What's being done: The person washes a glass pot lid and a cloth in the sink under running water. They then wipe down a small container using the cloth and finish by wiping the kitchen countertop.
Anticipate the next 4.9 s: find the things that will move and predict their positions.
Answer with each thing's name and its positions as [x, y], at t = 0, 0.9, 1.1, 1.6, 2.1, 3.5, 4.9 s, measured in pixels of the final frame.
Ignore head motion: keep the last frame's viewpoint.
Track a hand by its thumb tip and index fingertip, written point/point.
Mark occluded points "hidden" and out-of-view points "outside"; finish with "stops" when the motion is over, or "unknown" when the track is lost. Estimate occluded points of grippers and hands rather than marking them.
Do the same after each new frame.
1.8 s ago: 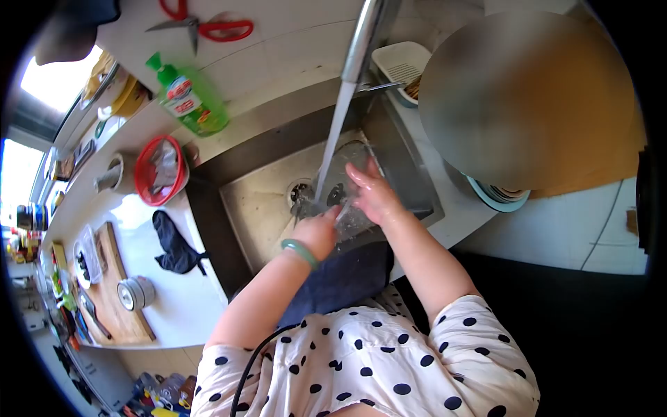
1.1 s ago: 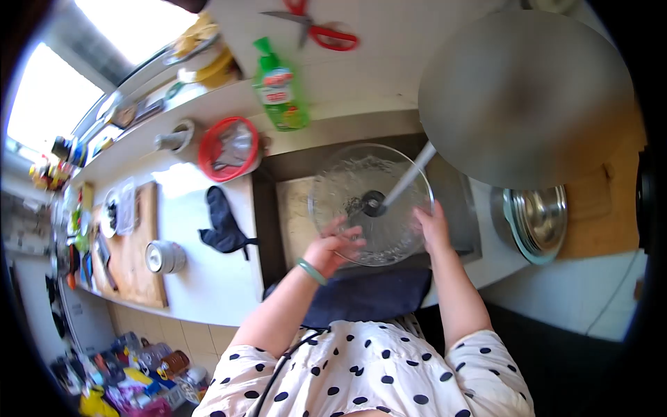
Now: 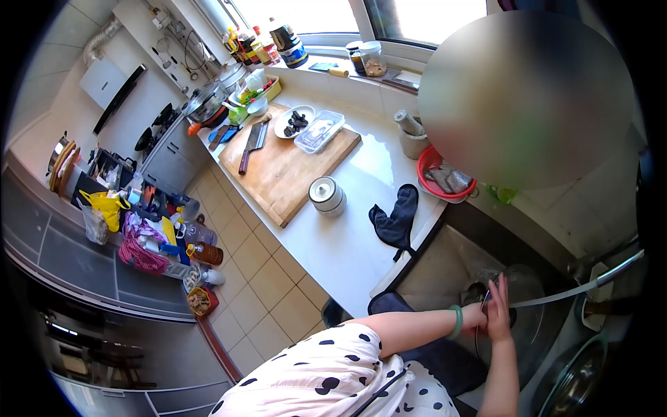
glass pot lid with black knob: [500, 313] [519, 301] [517, 305] [510, 312] [517, 311] [508, 305] [516, 304]
left hand: [486, 328]/[501, 312] [491, 336]/[506, 330] [475, 278]/[472, 271] [494, 315]/[500, 308] [470, 307]/[481, 289] [508, 295]/[504, 278] [463, 314]/[481, 307]
right hand: [488, 301]/[491, 283] [522, 345]/[526, 338] [529, 344]/[532, 337] [530, 323]/[523, 321] [519, 348]/[530, 330] [498, 340]/[504, 325] [519, 339]/[529, 321]

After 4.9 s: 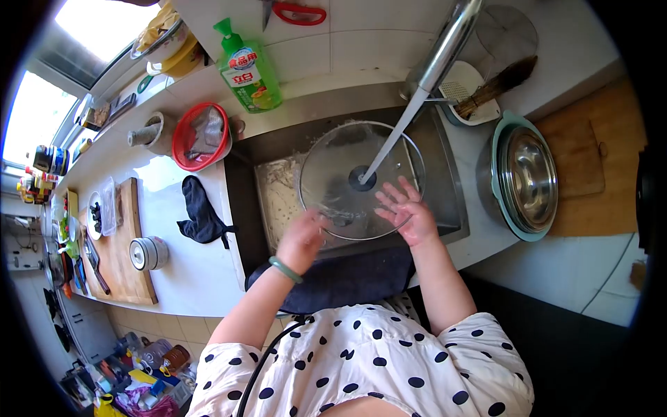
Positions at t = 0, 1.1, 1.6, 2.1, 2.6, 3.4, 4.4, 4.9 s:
glass pot lid with black knob: [362, 180] [339, 204] [366, 196] [402, 201] [413, 207] [376, 212] [532, 176] [528, 172]
left hand: [318, 236]/[326, 217] [310, 253]/[315, 225] [321, 248]/[345, 249] [293, 267]/[293, 261] stops
right hand: [400, 205]/[398, 177] [392, 180]/[381, 186] [392, 184]/[380, 202] [420, 188]/[412, 198] [424, 191]/[419, 189] [381, 202]/[393, 192] [539, 168]/[547, 164] [537, 162]/[547, 157]

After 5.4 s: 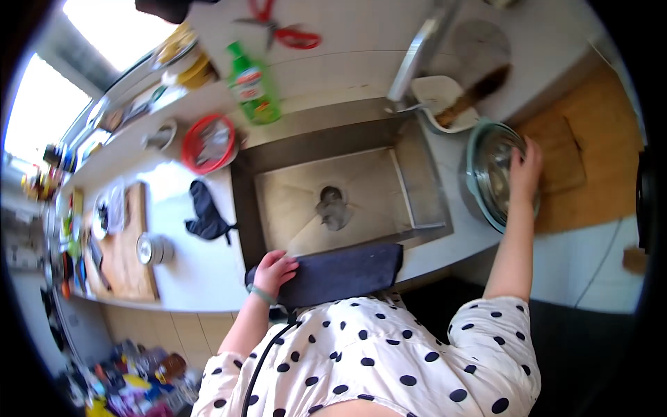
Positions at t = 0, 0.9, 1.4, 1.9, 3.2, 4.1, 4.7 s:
small grey dishcloth: [333, 213] [328, 212] [309, 200] [313, 193] [256, 70] hidden hidden
left hand: [285, 259]/[284, 253] [281, 258]/[281, 252] [298, 210]/[299, 204] [287, 212]/[288, 201] [223, 71]/[234, 46] [272, 130]/[280, 120] [291, 161]/[301, 152]
right hand: [518, 148]/[527, 138] [335, 209]/[332, 205] [322, 207]/[316, 198] [348, 180]/[334, 175] [264, 55]/[260, 57] [283, 127]/[284, 121] [305, 173]/[301, 159]

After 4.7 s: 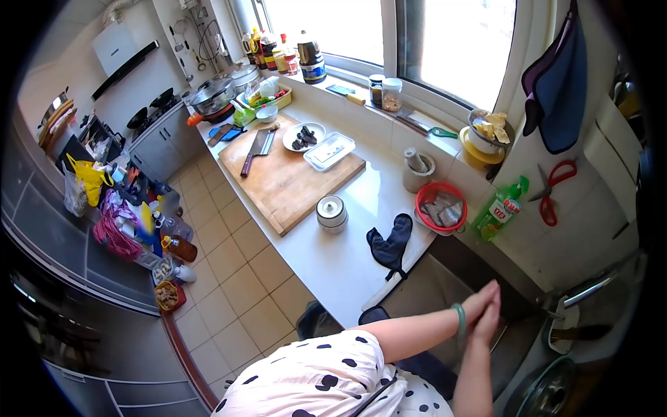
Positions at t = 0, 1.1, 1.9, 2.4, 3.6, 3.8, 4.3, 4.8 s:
small grey dishcloth: hidden hidden hidden [483, 302] [491, 312] [494, 313] [488, 298] [492, 314]
left hand: [494, 285]/[494, 282] [500, 312]/[501, 301] [497, 309]/[500, 304] [486, 299]/[494, 299] [491, 294]/[495, 298] [502, 307]/[503, 300] [484, 303]/[485, 298] [482, 305]/[481, 301]
right hand: [494, 299]/[494, 288] [509, 301]/[512, 294] [501, 299]/[508, 290] [482, 310]/[494, 300] [503, 301]/[498, 299] [512, 298]/[503, 299] [493, 308]/[499, 299] [506, 313]/[504, 310]

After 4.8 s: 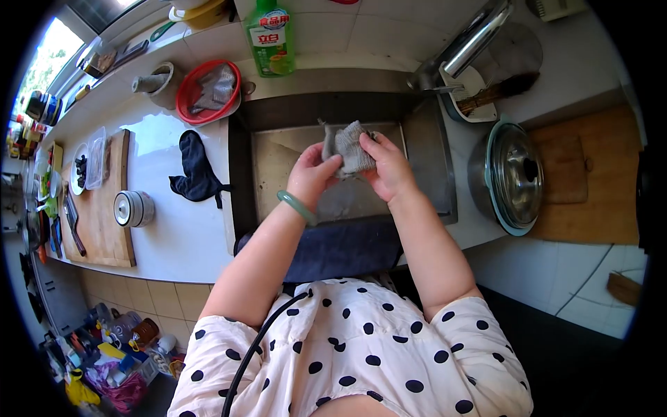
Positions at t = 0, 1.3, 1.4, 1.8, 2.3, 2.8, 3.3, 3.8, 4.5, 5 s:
small grey dishcloth: [349, 148] [376, 123] [380, 123] [391, 111] [390, 125] [391, 137] [390, 124] [364, 128] [389, 127] [386, 125]
left hand: [325, 150]/[324, 143] [378, 120]/[380, 116] [381, 117]/[383, 114] [393, 106]/[397, 106] [392, 100]/[393, 103] [379, 114]/[389, 121] [386, 100]/[398, 115] [375, 116]/[381, 126] [390, 117]/[397, 116] [378, 104]/[390, 110]
right hand: [366, 135]/[361, 132] [447, 92]/[453, 83] [447, 94]/[452, 86] [431, 99]/[436, 83] [405, 114]/[395, 114] [390, 111]/[395, 118] [388, 94]/[394, 106] [378, 105]/[384, 116] [387, 100]/[394, 111] [382, 116]/[387, 128]

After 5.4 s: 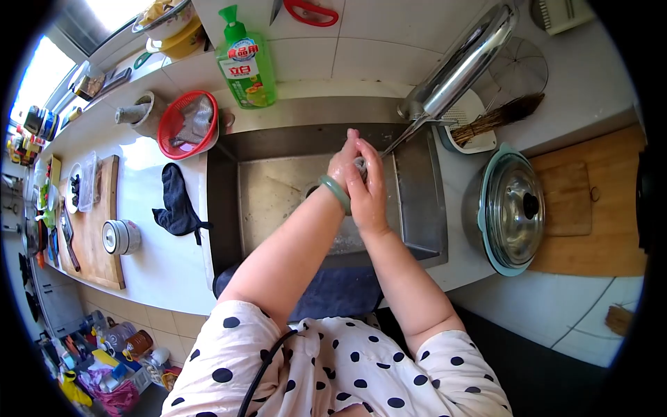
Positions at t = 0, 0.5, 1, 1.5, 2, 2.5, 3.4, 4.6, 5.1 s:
small grey dishcloth: [361, 166] [356, 164] [351, 162] [371, 165] [368, 165] [372, 158] [379, 152] [392, 155] [385, 162]
left hand: [353, 135]/[374, 147] [377, 155]/[361, 137] [347, 157]/[343, 149] [347, 157]/[348, 154] [352, 152]/[352, 146] [338, 164]/[333, 154] [374, 135]/[373, 128] [377, 128]/[392, 132] [385, 146]/[385, 141]
right hand: [358, 158]/[363, 144] [388, 136]/[378, 143] [378, 158]/[373, 156] [391, 154]/[388, 154] [370, 166]/[364, 161] [420, 143]/[404, 137] [391, 135]/[384, 133] [433, 127]/[434, 116] [444, 127]/[447, 114]

